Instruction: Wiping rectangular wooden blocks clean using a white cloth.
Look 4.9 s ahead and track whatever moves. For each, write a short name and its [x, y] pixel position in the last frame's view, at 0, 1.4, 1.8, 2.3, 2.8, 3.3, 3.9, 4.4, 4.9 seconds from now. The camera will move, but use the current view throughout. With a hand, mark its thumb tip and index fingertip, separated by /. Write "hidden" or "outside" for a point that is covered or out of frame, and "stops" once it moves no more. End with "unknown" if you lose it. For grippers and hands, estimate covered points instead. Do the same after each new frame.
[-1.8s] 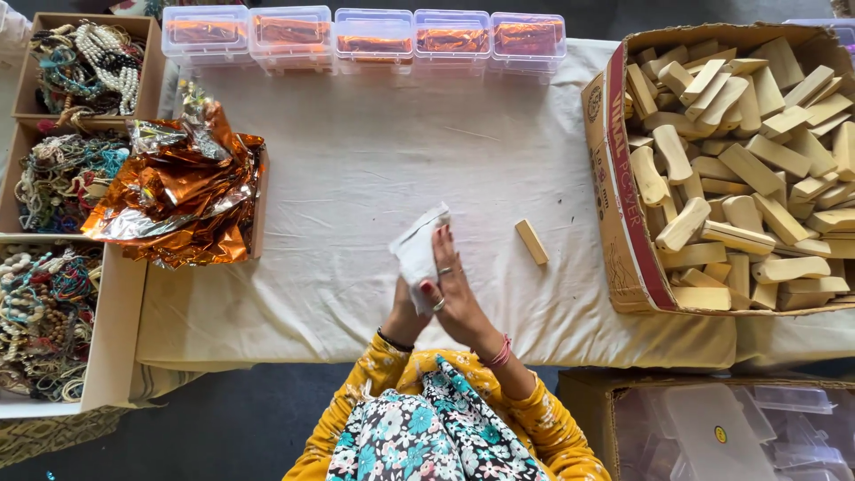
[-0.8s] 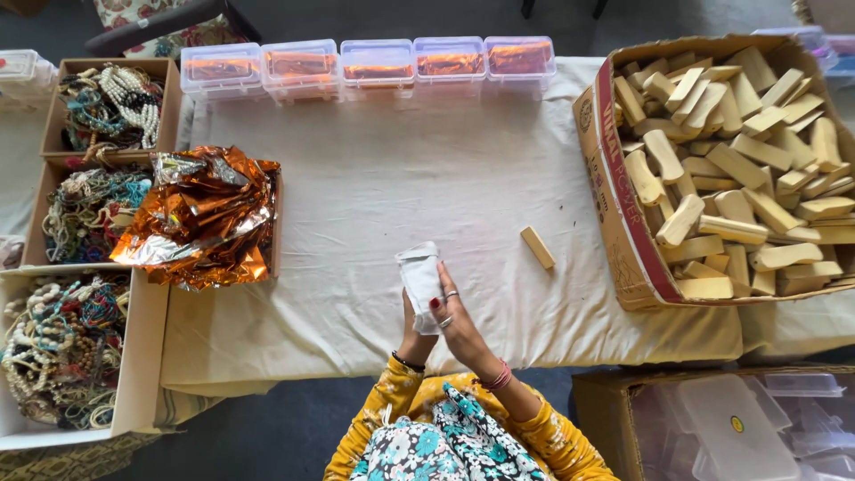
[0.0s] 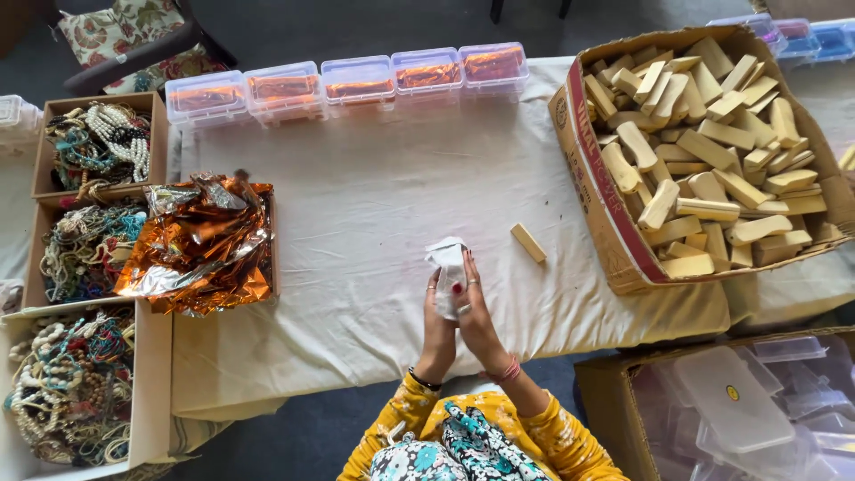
white cloth: [448, 271] [445, 272] [444, 279] [438, 276] [440, 264] [453, 259] [479, 255] [477, 259] [463, 253]
rectangular wooden block: hidden hidden [445, 236] hidden hidden hidden [485, 264] [484, 283] [476, 281]
left hand: [452, 286]/[447, 266] [445, 273]/[461, 249] [433, 273]/[453, 257] [432, 257]/[427, 230] [442, 265]/[438, 242] [440, 260]/[442, 235] [502, 306]/[467, 235] [502, 308]/[470, 239] [491, 306]/[459, 234]
right hand: [459, 289]/[465, 255] [453, 287]/[459, 246] [450, 297]/[463, 253] [442, 299]/[457, 252] [454, 286]/[457, 244] [461, 284]/[461, 249] [495, 252]/[473, 248] [486, 250]/[469, 249] [478, 251]/[460, 246]

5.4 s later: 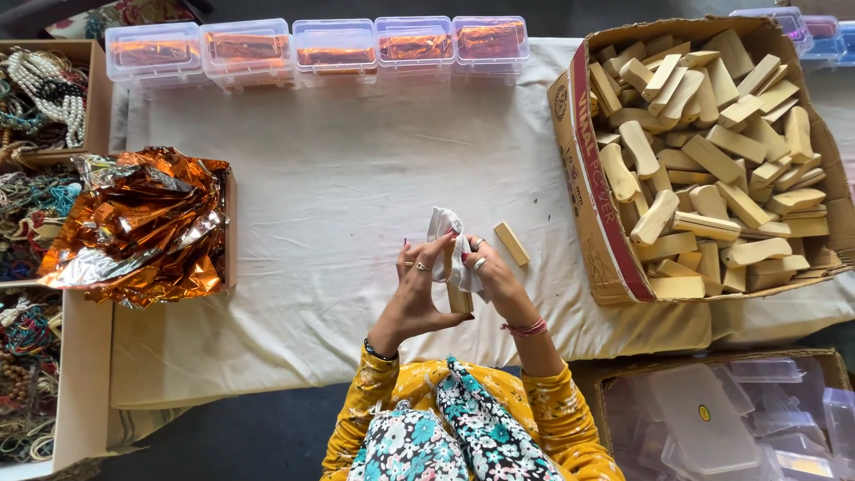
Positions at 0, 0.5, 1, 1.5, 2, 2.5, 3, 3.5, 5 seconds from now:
white cloth: [450, 243] [452, 245] [447, 263] [444, 256] [454, 251] [455, 256] [454, 264] [454, 274] [437, 280]
rectangular wooden block: [457, 282] [455, 285] [443, 267] [444, 267] [456, 275] [455, 272] [442, 249] [445, 247] [426, 250]
left hand: [469, 319]/[450, 238] [466, 323]/[445, 241] [471, 309]/[437, 233] [471, 306]/[435, 234] [479, 313]/[450, 240] [480, 315]/[450, 240] [469, 292]/[439, 226] [468, 304]/[431, 227] [460, 305]/[418, 228]
right hand: [465, 255]/[447, 246] [462, 257]/[449, 248] [464, 259]/[442, 250] [465, 260]/[439, 253] [480, 266]/[456, 263] [477, 266]/[450, 256] [458, 272]/[448, 256] [469, 265]/[446, 272] [453, 259]/[430, 260]

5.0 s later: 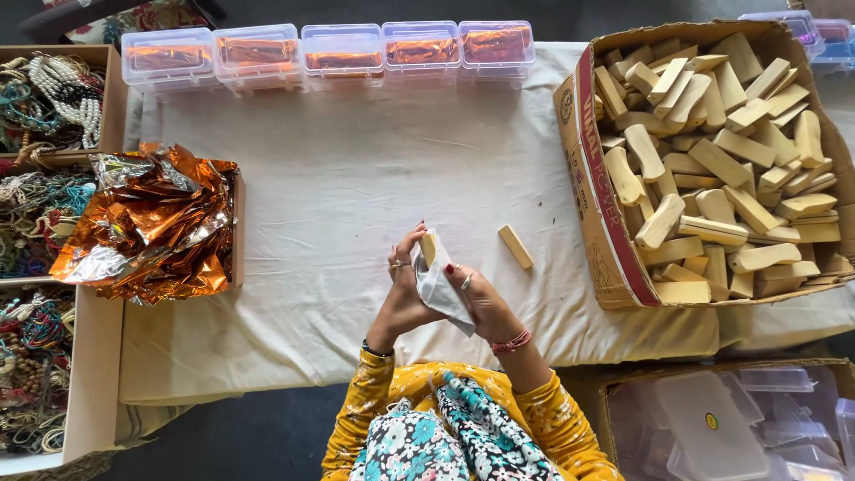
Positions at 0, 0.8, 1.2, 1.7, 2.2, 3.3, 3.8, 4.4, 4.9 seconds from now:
white cloth: [440, 283] [442, 271] [436, 271] [473, 245] [469, 246] [418, 240] [418, 241] [420, 241] [428, 269]
rectangular wooden block: [429, 254] [436, 235] [435, 239] [460, 271] [447, 269] hidden hidden hidden [430, 226]
left hand: [462, 309]/[420, 231] [460, 296]/[430, 218] [460, 294]/[425, 217] [457, 293]/[436, 231] [436, 258]/[442, 272] [424, 265]/[434, 241] [427, 272]/[435, 250] [412, 252]/[407, 219] [412, 249]/[431, 227]
right hand: [456, 263]/[432, 264] [455, 244]/[434, 245] [455, 250]/[434, 252] [492, 231]/[462, 226] [486, 227]/[460, 225] [419, 266]/[439, 207] [424, 275]/[439, 220] [420, 275]/[434, 230] [436, 246]/[434, 246]

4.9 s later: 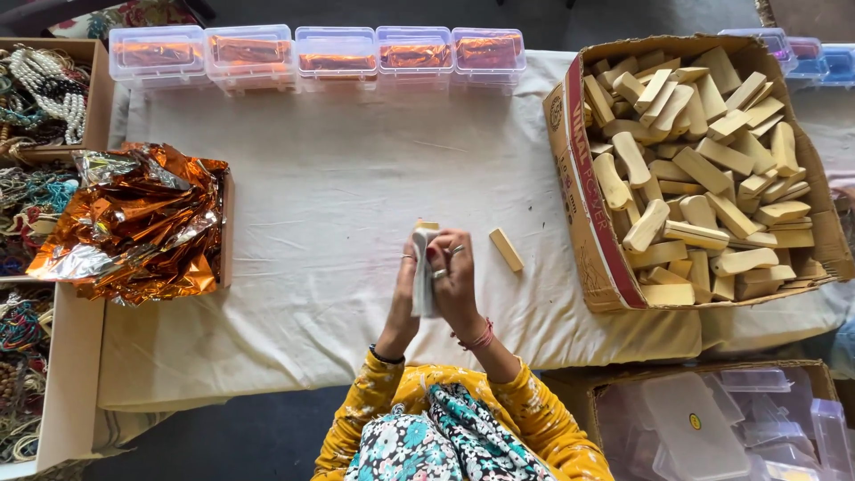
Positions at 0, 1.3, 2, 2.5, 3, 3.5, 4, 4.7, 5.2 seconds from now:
white cloth: [423, 273] [414, 262] [426, 242] [421, 252] [429, 240] [429, 243] [423, 234] [417, 259] [429, 256]
rectangular wooden block: [426, 230] [428, 231] hidden hidden hidden [420, 259] [421, 226] [418, 242] [425, 241]
left hand: [407, 253]/[426, 231] [426, 274]/[430, 239] [421, 259]/[434, 253] [423, 265]/[435, 267] [417, 260]/[424, 241] [423, 265]/[422, 244] [405, 260]/[427, 268] [408, 260]/[426, 250] [417, 259]/[415, 232]
right hand: [432, 249]/[430, 249] [422, 290]/[437, 235] [427, 270]/[441, 213] [436, 261]/[435, 219] [433, 250]/[451, 207] [437, 253]/[449, 212] [429, 266]/[439, 223] [431, 279]/[435, 242] [432, 281]/[438, 243]

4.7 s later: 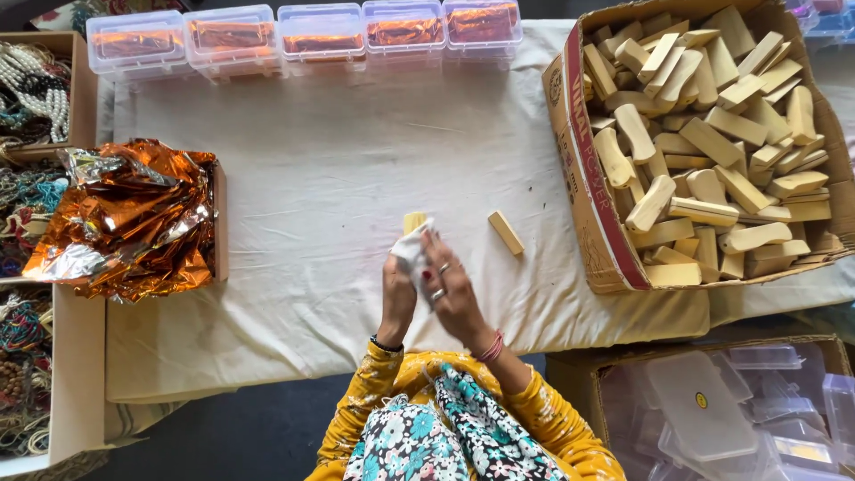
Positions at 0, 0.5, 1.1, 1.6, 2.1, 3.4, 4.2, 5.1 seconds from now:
white cloth: [413, 249] [425, 245] [445, 210] [436, 209] [430, 222] [448, 229] [459, 230] [431, 253]
rectangular wooden block: [414, 230] [422, 228] [435, 252] [435, 249] hidden [437, 247] [462, 282] [436, 225]
left hand: [404, 249]/[423, 238] [414, 248]/[412, 219] [440, 252]/[447, 230] [427, 242]/[444, 240] [425, 247]/[436, 227] [442, 253]/[434, 225] [445, 258]/[456, 260] [440, 261]/[440, 257]
right hand: [427, 268]/[430, 230] [428, 270]/[433, 231] [440, 255]/[456, 204] [437, 256]/[456, 205] [450, 245]/[447, 209] [459, 245]/[467, 214] [481, 219]/[464, 219] [441, 264]/[455, 219]

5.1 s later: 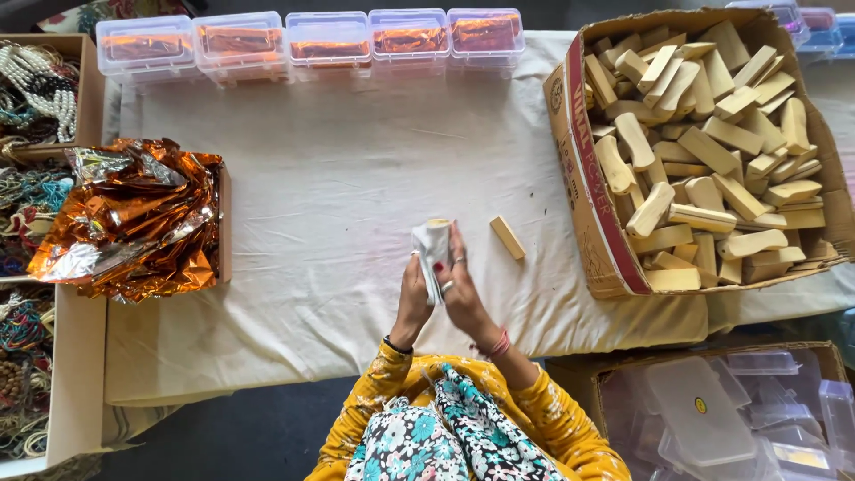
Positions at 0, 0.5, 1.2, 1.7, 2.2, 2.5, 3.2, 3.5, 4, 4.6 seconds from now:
white cloth: [432, 254] [444, 242] [455, 232] [455, 240] [453, 250] [449, 243] [466, 238] [472, 240] [431, 258] [425, 273]
rectangular wooden block: [437, 227] [437, 254] [435, 259] [444, 264] [438, 243] [441, 224] [455, 259] [450, 247] [441, 226] [412, 238]
left hand: [440, 263]/[440, 259] [426, 251]/[446, 268] [427, 255]/[447, 248] [452, 262]/[456, 260] [441, 252]/[445, 254] [433, 255]/[455, 278] [440, 255]/[446, 298] [461, 269]/[456, 306] [438, 276]/[443, 273] [414, 257]/[438, 254]
right hand: [441, 265]/[456, 221] [459, 242]/[447, 223] [448, 259]/[446, 239] [463, 242]/[457, 225] [460, 257]/[448, 249] [458, 255]/[458, 233] [490, 242]/[468, 227] [496, 234]/[475, 226] [435, 278]/[450, 238] [435, 280]/[432, 257]

